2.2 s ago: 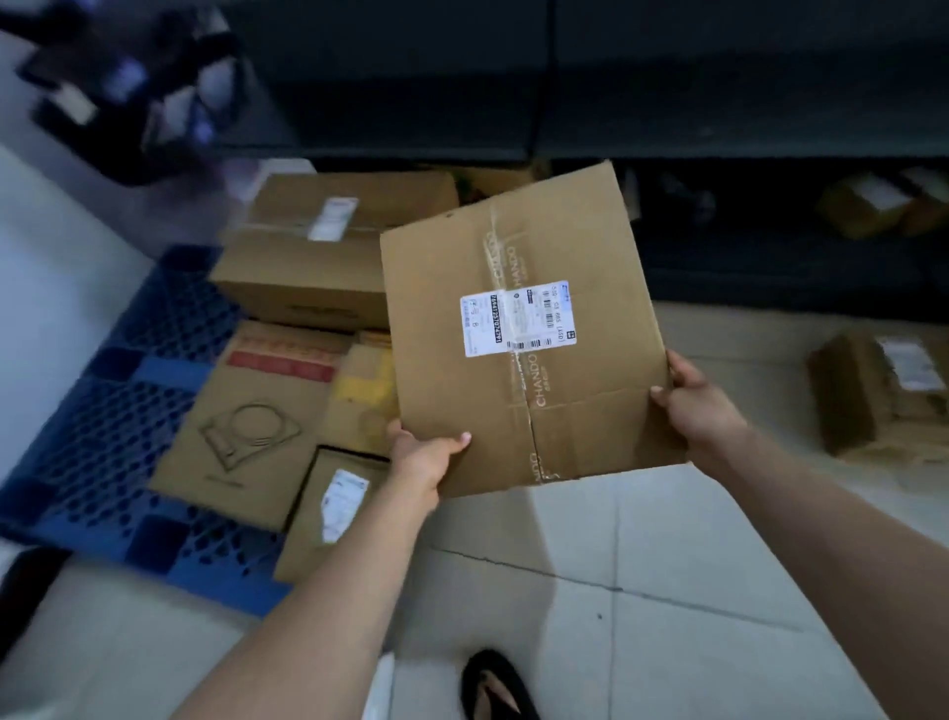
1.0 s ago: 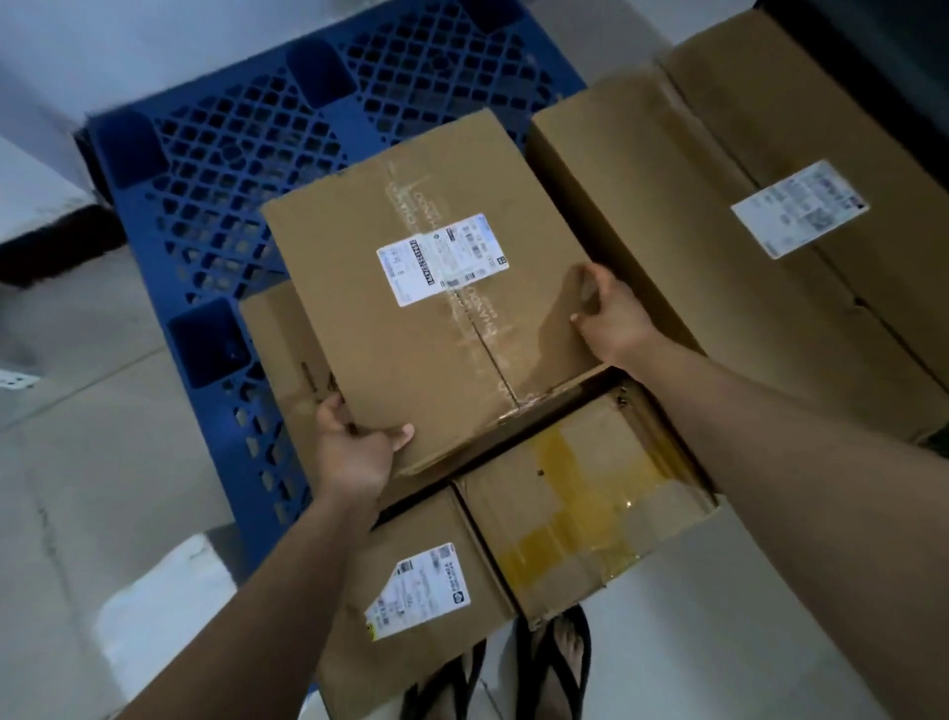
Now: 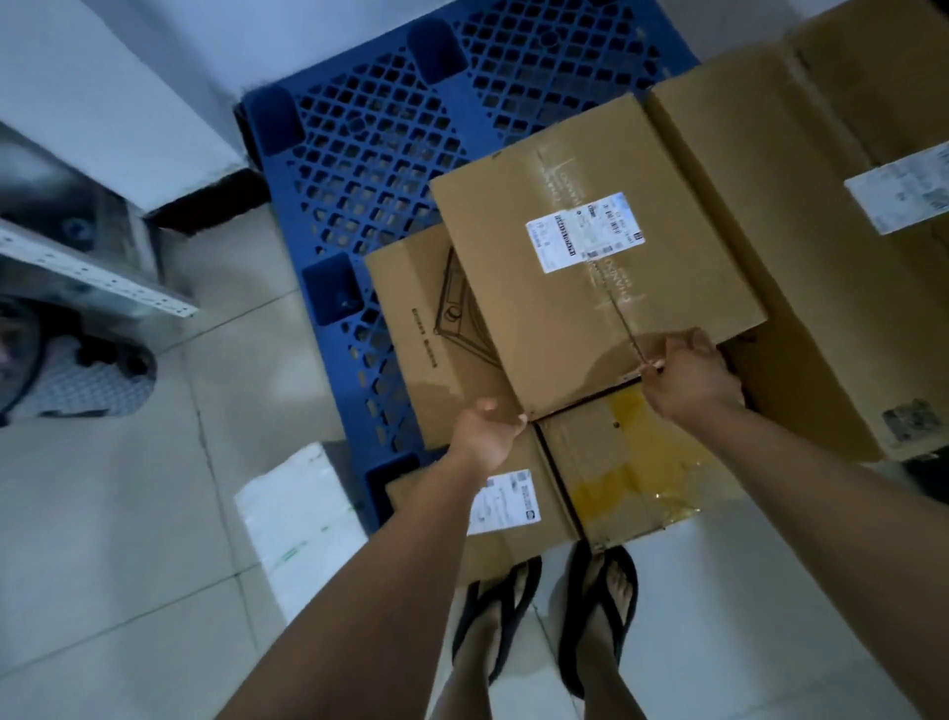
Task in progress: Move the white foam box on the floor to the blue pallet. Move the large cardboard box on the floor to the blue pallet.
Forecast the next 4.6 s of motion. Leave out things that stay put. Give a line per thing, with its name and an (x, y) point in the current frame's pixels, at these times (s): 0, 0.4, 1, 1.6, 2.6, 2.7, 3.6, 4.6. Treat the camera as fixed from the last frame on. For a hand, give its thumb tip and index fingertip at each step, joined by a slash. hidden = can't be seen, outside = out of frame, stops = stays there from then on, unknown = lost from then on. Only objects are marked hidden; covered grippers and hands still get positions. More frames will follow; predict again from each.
brown Chando cardboard box: (593, 255) (559, 261) stops
white foam box: (301, 527) (301, 527) (326, 542) (215, 599) (385, 356) (394, 349) (386, 329) hidden
left hand: (521, 412)/(494, 404) (298, 509)/(279, 500) (284, 477)/(271, 460) (78, 527)/(95, 545) (295, 262)/(301, 248) (304, 257)/(314, 244) (361, 266)/(358, 252) unknown
right hand: (649, 361)/(671, 344) (404, 470)/(423, 471) (368, 615)/(375, 602) (278, 658)/(274, 666) (357, 477)/(394, 457) (367, 457)/(406, 445) (451, 520)/(436, 535) unknown

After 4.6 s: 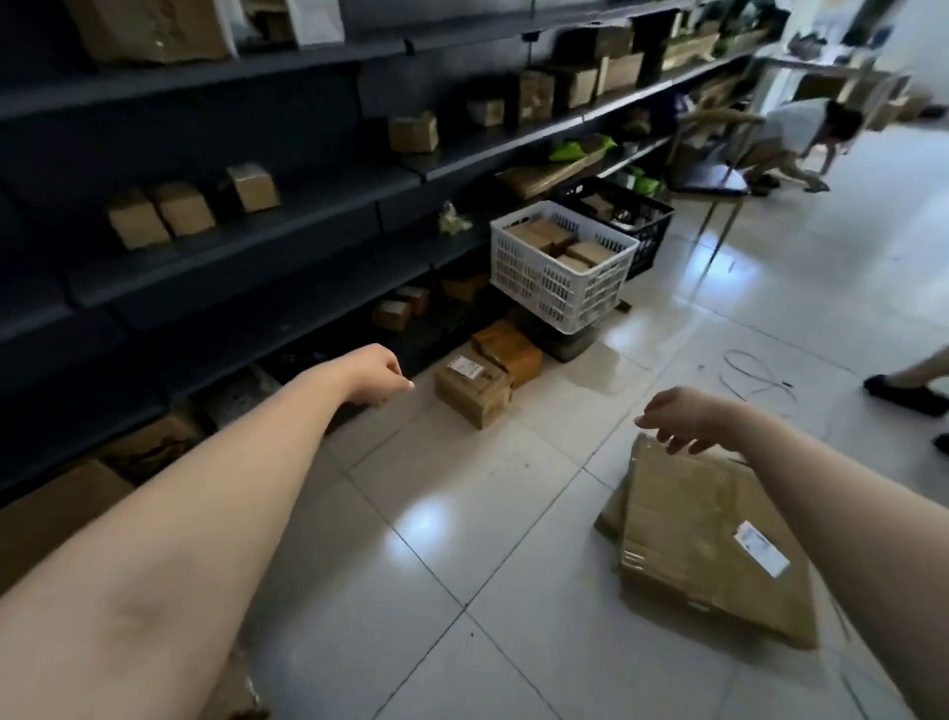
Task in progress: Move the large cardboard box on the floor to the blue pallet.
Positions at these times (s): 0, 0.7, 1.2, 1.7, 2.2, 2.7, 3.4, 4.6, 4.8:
large flat taped cardboard box: (715, 537) (715, 537) (706, 526) (724, 425) (625, 222) (208, 322) outside outside outside
left hand: (412, 381)/(404, 385) (679, 429)/(664, 433) (645, 531)/(624, 545) (671, 445)/(645, 469) (591, 295)/(556, 327) (182, 501)/(181, 526) outside (34, 656)/(61, 684) (33, 646)/(54, 673)
right hand: (636, 419)/(647, 426) (820, 522)/(821, 527) (717, 576)/(700, 592) (751, 490)/(740, 494) (672, 288)/(661, 298) (308, 349)/(318, 358) (4, 538)/(30, 521) (75, 563)/(91, 559) (84, 555)/(101, 554)

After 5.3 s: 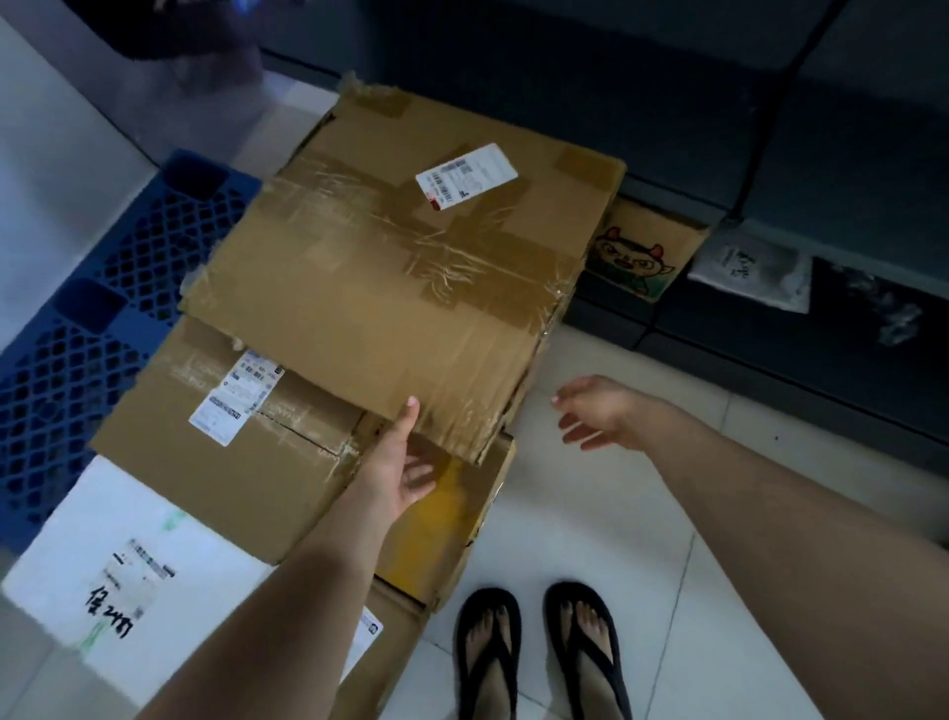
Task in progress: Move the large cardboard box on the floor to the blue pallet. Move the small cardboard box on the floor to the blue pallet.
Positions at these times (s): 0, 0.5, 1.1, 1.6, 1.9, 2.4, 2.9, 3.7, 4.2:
small brown cardboard box with black characters: outside outside outside outside outside outside outside (418, 624) (415, 536)
left hand: (423, 397)/(418, 433) outside outside outside outside outside (936, 698)/(870, 647) (362, 603)/(327, 556) (349, 531)/(321, 497)
right hand: (551, 397)/(549, 398) outside unknown

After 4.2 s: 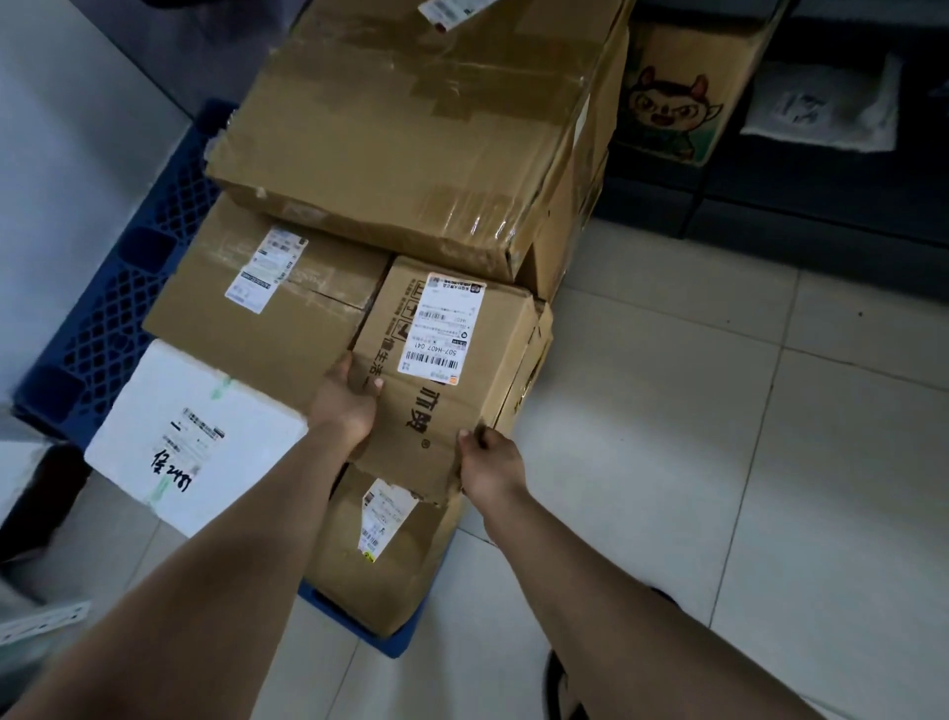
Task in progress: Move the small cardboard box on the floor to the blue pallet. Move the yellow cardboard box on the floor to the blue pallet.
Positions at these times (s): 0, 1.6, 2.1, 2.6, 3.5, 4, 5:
large flat taped cardboard box: (423, 111) (442, 142) (438, 128) stops
small brown cardboard box with black characters: (445, 374) (426, 354) (426, 352) (427, 350) hidden hidden hidden
left hand: (379, 373)/(351, 347) (433, 367)/(388, 400) unknown
right hand: (465, 426)/(459, 434) (480, 230)/(508, 256) (518, 327)/(502, 293) (552, 337)/(538, 316) outside outside outside

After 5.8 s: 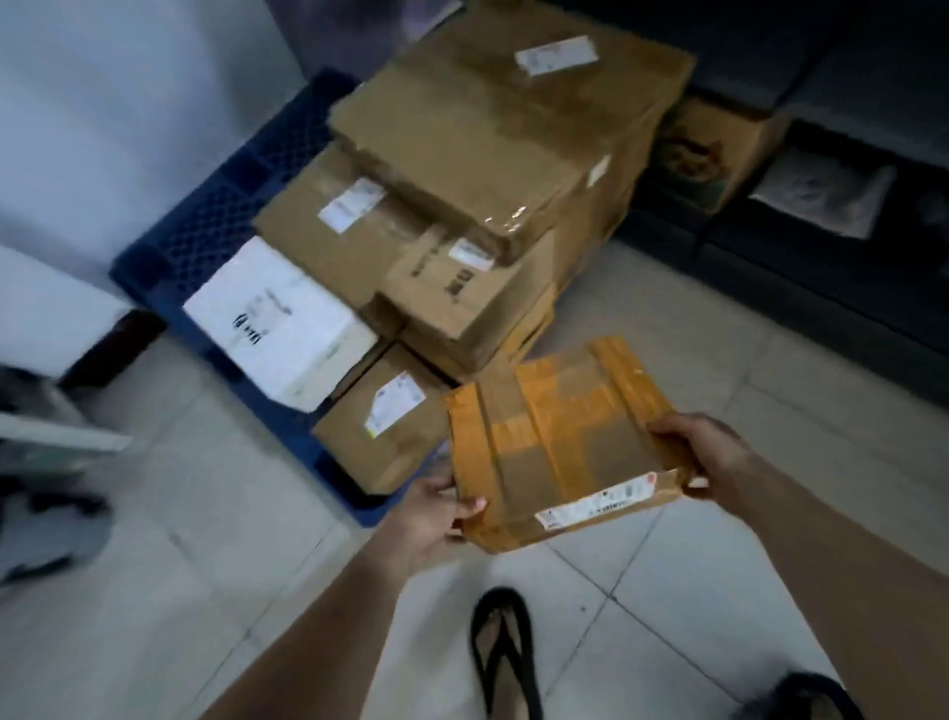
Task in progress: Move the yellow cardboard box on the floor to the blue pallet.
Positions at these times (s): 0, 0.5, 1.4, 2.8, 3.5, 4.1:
large flat taped cardboard box: (512, 119) (512, 119) (512, 119) (407, 166) (523, 120) (470, 155)
yellow tape-wrapped cardboard box: (566, 439) (344, 421) (350, 393) stops
left hand: (486, 504)/(482, 482) (308, 500)/(290, 488) (339, 343)/(343, 349) (376, 295)/(383, 304) (522, 221)/(494, 247) (452, 276)/(441, 283)
right hand: (647, 430)/(653, 433) (409, 387)/(431, 379) (556, 249)/(555, 262) (511, 127)/(510, 139) (645, 93)/(632, 129) (566, 143)/(565, 157)

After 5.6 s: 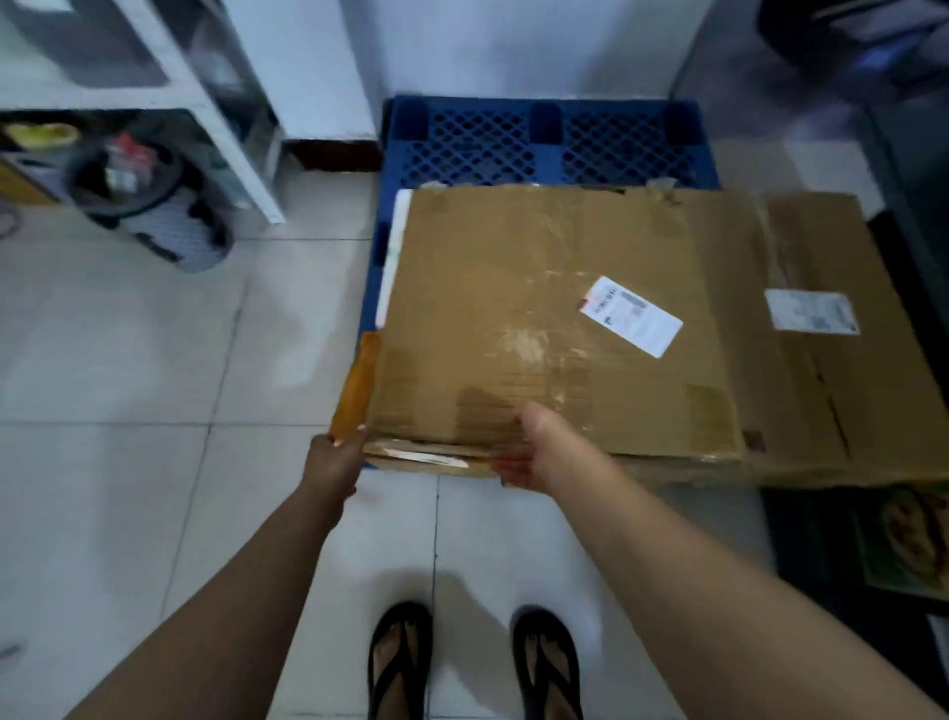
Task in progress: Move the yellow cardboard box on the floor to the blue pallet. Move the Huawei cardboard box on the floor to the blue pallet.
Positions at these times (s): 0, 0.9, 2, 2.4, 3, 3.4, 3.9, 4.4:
large flat taped cardboard box: (549, 319) hidden hidden hidden (496, 330) stops
Huawei cardboard box: hidden outside outside outside outside (945, 574) outside (942, 343)
left hand: (362, 421)/(350, 435) outside outside outside outside (603, 620)/(503, 542) (823, 370)/(774, 343) (827, 374)/(746, 342)
right hand: (503, 418)/(499, 435) outside outside outside outside outside outside outside

